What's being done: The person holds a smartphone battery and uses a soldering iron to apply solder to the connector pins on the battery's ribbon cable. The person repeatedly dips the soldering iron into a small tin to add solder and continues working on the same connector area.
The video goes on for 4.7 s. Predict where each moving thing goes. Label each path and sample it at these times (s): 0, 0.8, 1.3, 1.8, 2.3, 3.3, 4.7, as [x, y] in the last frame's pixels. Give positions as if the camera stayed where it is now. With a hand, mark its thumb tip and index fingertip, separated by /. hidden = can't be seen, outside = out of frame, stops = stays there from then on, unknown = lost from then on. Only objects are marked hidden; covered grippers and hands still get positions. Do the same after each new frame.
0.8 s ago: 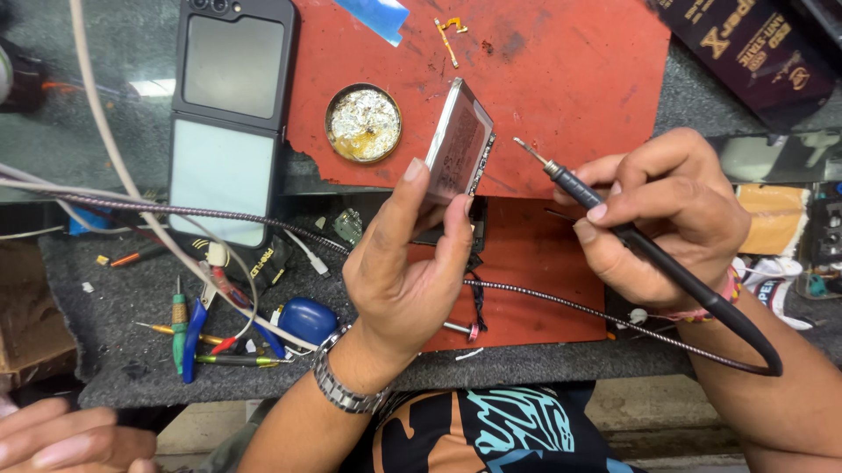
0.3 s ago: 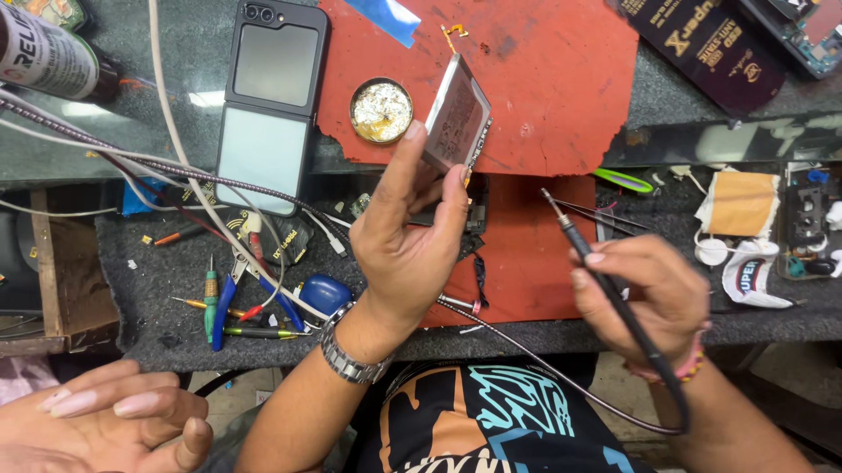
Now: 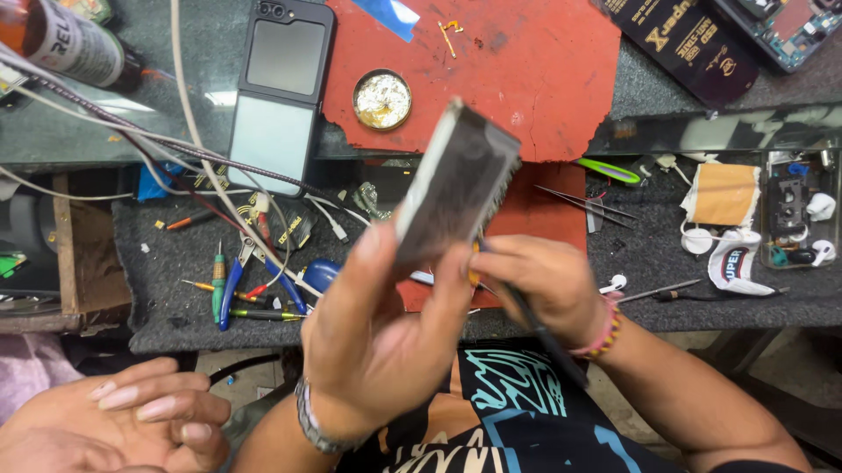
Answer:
smartphone battery with ribbon cable: [457, 188] [462, 244] [457, 238] [455, 114] [466, 117] [476, 106] [465, 105]
black soldering iron: [521, 305] [280, 251] hidden hidden hidden hidden hidden
left hand: [453, 258]/[380, 211] [456, 337]/[370, 276] [450, 320]/[367, 241] [450, 173]/[402, 112] [455, 170]/[423, 118] [473, 165]/[437, 105] [452, 153]/[435, 117]
right hand: [485, 280]/[475, 264] [353, 324]/[315, 303] [381, 300]/[357, 280] [525, 172]/[533, 166] [531, 169]/[534, 146] [529, 163]/[537, 147] [610, 139]/[620, 131]

